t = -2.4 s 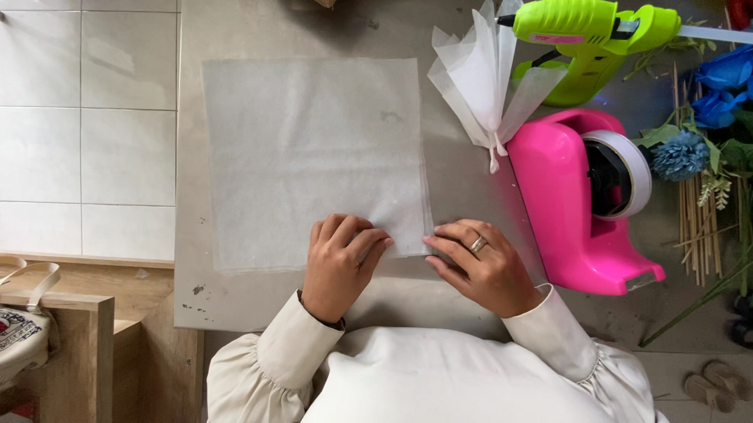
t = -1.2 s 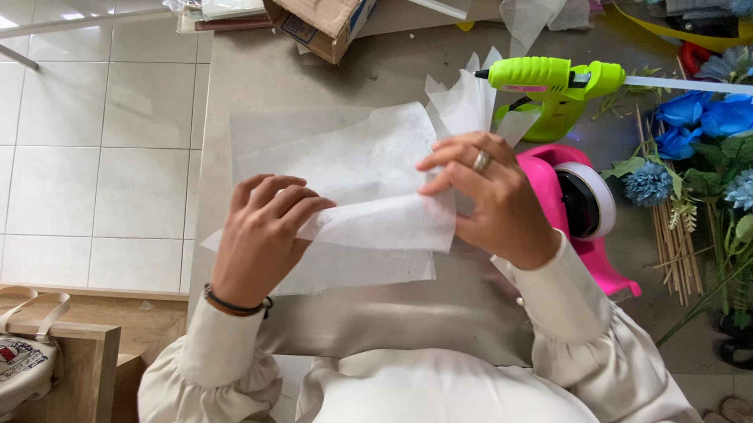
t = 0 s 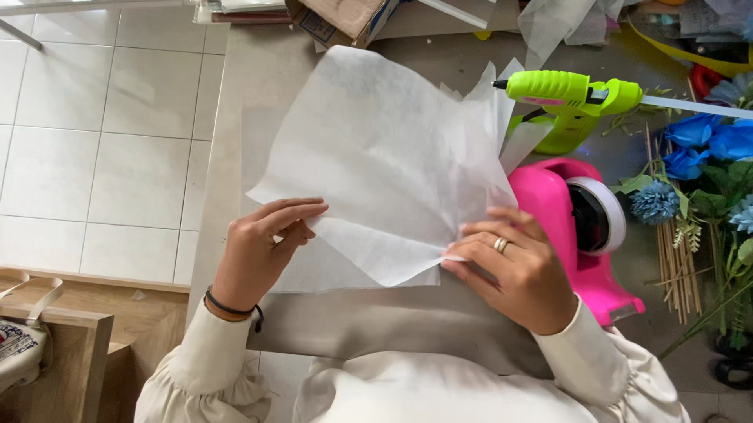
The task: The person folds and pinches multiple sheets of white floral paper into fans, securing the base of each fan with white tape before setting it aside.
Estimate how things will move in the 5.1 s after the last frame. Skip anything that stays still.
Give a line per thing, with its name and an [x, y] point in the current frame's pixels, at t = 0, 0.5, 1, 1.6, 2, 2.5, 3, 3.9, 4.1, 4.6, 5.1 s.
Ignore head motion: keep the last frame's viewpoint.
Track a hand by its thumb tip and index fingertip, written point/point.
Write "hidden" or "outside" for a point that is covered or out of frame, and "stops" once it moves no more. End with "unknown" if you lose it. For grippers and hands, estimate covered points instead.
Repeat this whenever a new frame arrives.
white floral paper sheet: [376, 170] [347, 204] [358, 195] [315, 202] [347, 202] [382, 180] [384, 208] [381, 217] [381, 217] [385, 218] [396, 219]
folded white paper fan: [494, 112] [494, 112] [494, 112] [477, 128] stops
left hand: [301, 222]/[323, 208] [281, 200]/[273, 200] [331, 214]/[349, 247] [303, 213]/[298, 208] [300, 211]/[319, 185] [365, 198]/[364, 192] [364, 220]/[355, 217] [349, 234]/[334, 227] [356, 232]/[338, 226] [372, 230]/[347, 224] [432, 246]/[431, 299]
right hand: [448, 255]/[453, 255] [401, 203]/[398, 202] [437, 180]/[432, 192] [464, 182]/[463, 159] [483, 233]/[506, 194] [463, 284]/[476, 257] [403, 248]/[396, 265] [401, 252]/[398, 288] [401, 247]/[397, 285] [396, 246]/[397, 284] [390, 267]/[410, 291]

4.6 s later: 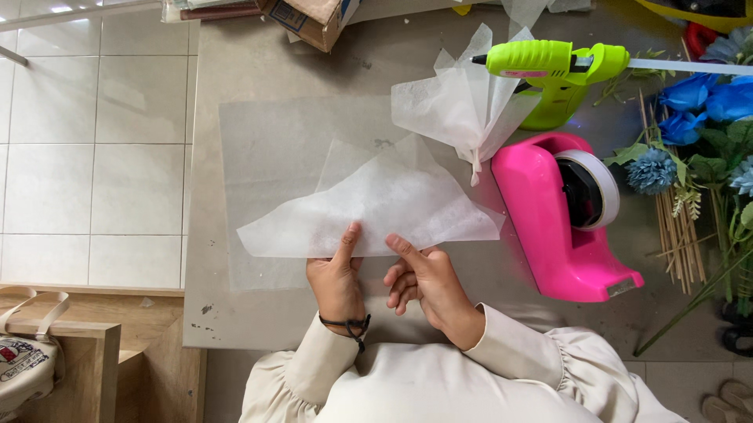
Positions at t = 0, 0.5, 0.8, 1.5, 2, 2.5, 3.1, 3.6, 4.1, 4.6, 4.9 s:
white floral paper sheet: [374, 208] [380, 209] [357, 181] [381, 169] [399, 157] [417, 146] [402, 156] [395, 160] [440, 228] [441, 244] [444, 243]
left hand: [361, 222]/[337, 218] [416, 234]/[420, 288] [399, 195]/[388, 169] [423, 173]/[414, 156] [462, 204]/[426, 161] [461, 212]/[431, 167] [449, 194]/[452, 173] [431, 180]/[430, 163] [487, 197]/[503, 167] [497, 225]/[495, 213] [503, 219]/[495, 212]
right hand: [387, 236]/[391, 275] [379, 258]/[401, 281] [451, 240]/[453, 238] [456, 199]/[455, 189] [460, 202]/[462, 194] [459, 212]/[459, 199] [448, 209]/[447, 208] [448, 210]/[451, 210] [500, 211]/[503, 207] [508, 224]/[506, 214] [514, 217]/[517, 207]

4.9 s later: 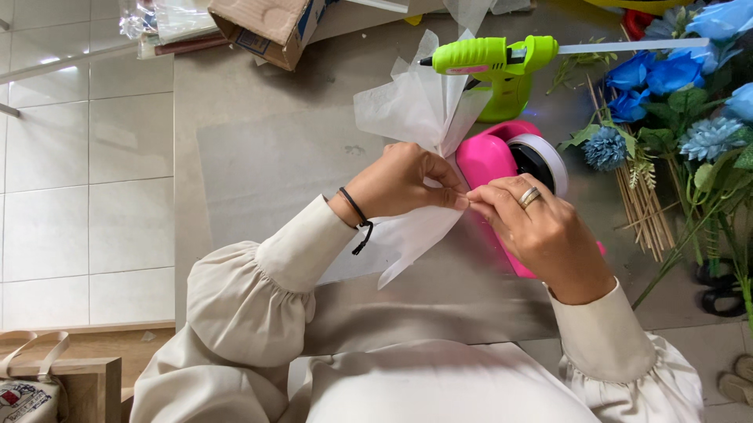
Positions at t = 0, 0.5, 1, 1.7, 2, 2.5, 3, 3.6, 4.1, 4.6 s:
white floral paper sheet: [414, 233] [421, 226] [446, 234] [471, 242] [464, 251] [465, 229] [451, 247] [432, 257] [407, 282] [453, 196]
left hand: [466, 204]/[460, 200] [451, 191]/[441, 188] [480, 192]/[466, 190] [499, 201]/[490, 203] [499, 205]/[493, 199] [493, 193]/[485, 195] [486, 192]/[480, 193] [490, 222]/[487, 220] [474, 238]/[466, 250] [490, 221]/[482, 178]
right hand: [473, 200]/[475, 190] [582, 213]/[580, 214] [592, 250]/[592, 262] [541, 287]/[534, 294] [504, 209]/[502, 212] [499, 196]/[498, 200] [496, 203]/[500, 193] [495, 226]/[501, 223] [476, 238]/[478, 234] [480, 191]/[490, 195]

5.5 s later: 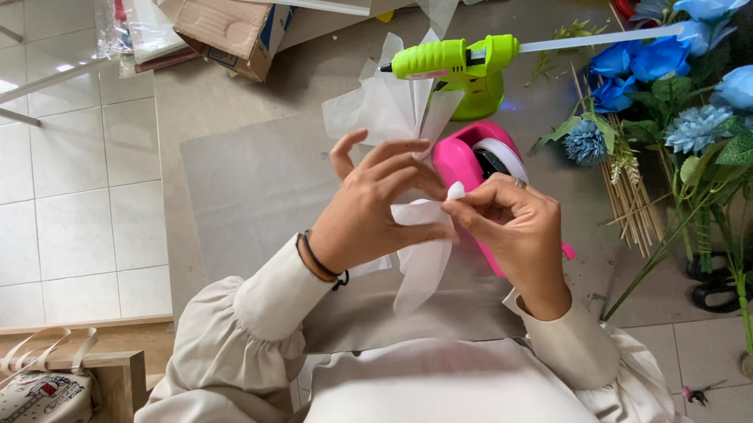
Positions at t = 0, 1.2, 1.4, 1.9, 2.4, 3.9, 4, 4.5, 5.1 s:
white floral paper sheet: [424, 249] [440, 237] [450, 232] [432, 241] [409, 326] [402, 120] [392, 118] [395, 100] [392, 108]
lime green glue gun: [461, 69] [461, 69] [461, 69] [461, 69] [461, 69] [461, 69] [461, 69] [540, 34] [560, 40]
left hand: [458, 237]/[448, 196] [448, 190]/[457, 189] [468, 193]/[458, 171] [447, 211]/[466, 199] [442, 291]/[444, 288] [391, 150]/[384, 131] [396, 147]/[386, 131] [423, 139]/[389, 123] [374, 237]/[363, 230]
right hand: [447, 211]/[461, 212] [459, 187]/[464, 175] [461, 184]/[469, 175] [459, 198]/[469, 188] [437, 290]/[449, 273] [405, 165]/[413, 153] [424, 156]/[432, 130] [522, 60]/[554, 17] [539, 98]/[553, 73]

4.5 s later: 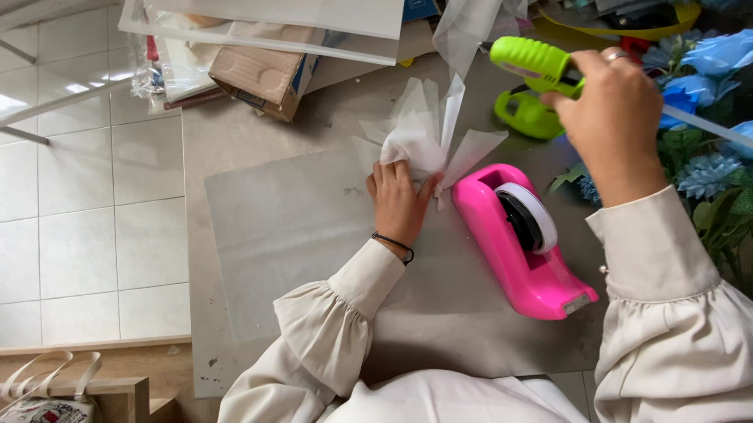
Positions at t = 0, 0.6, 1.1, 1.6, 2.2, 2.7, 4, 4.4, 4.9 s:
white floral paper sheet: [301, 235] [301, 235] [306, 240] [311, 243] [310, 244] [304, 249] [282, 198] [292, 206] [275, 199]
left hand: [438, 175]/[405, 160] [395, 275]/[384, 267] [402, 280]/[398, 280] [414, 305]/[398, 277] [399, 296]/[383, 294] [372, 307]/[359, 297] [276, 239]/[300, 244] [284, 253]/[299, 264] [244, 220]/[271, 231]
right hand: [535, 105]/[566, 67] [566, 156]/[579, 134] [428, 298]/[423, 280] [415, 281]/[415, 283] [412, 289]/[412, 287] [379, 275]/[371, 254] [317, 151]/[341, 152] [314, 219]/[329, 229] [278, 228]/[287, 243]

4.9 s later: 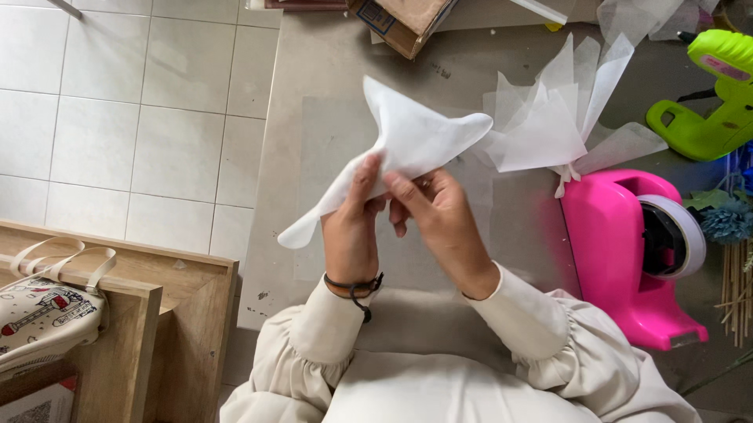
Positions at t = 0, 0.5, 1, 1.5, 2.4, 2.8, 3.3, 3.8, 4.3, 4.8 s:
white floral paper sheet: [394, 147] [435, 165] [444, 173] [442, 196] [503, 163] [518, 149] [535, 157] [499, 198] [531, 247] [522, 260]
left hand: [372, 163]/[391, 181] [428, 200]/[431, 222] [436, 204]/[430, 235] [499, 215]/[469, 194] [552, 220]/[531, 174] [545, 208]/[515, 165] [559, 217]/[512, 171] [458, 139]/[430, 117] [599, 224]/[589, 213] [594, 246]/[588, 231]
right hand: [392, 179]/[393, 198] [432, 211]/[432, 230] [441, 219]/[440, 238] [503, 250]/[505, 244] [556, 211]/[563, 207] [540, 224]/[545, 210] [536, 237]/[539, 217] [554, 242]/[560, 239] [607, 229]/[617, 229] [605, 241]/[608, 234]

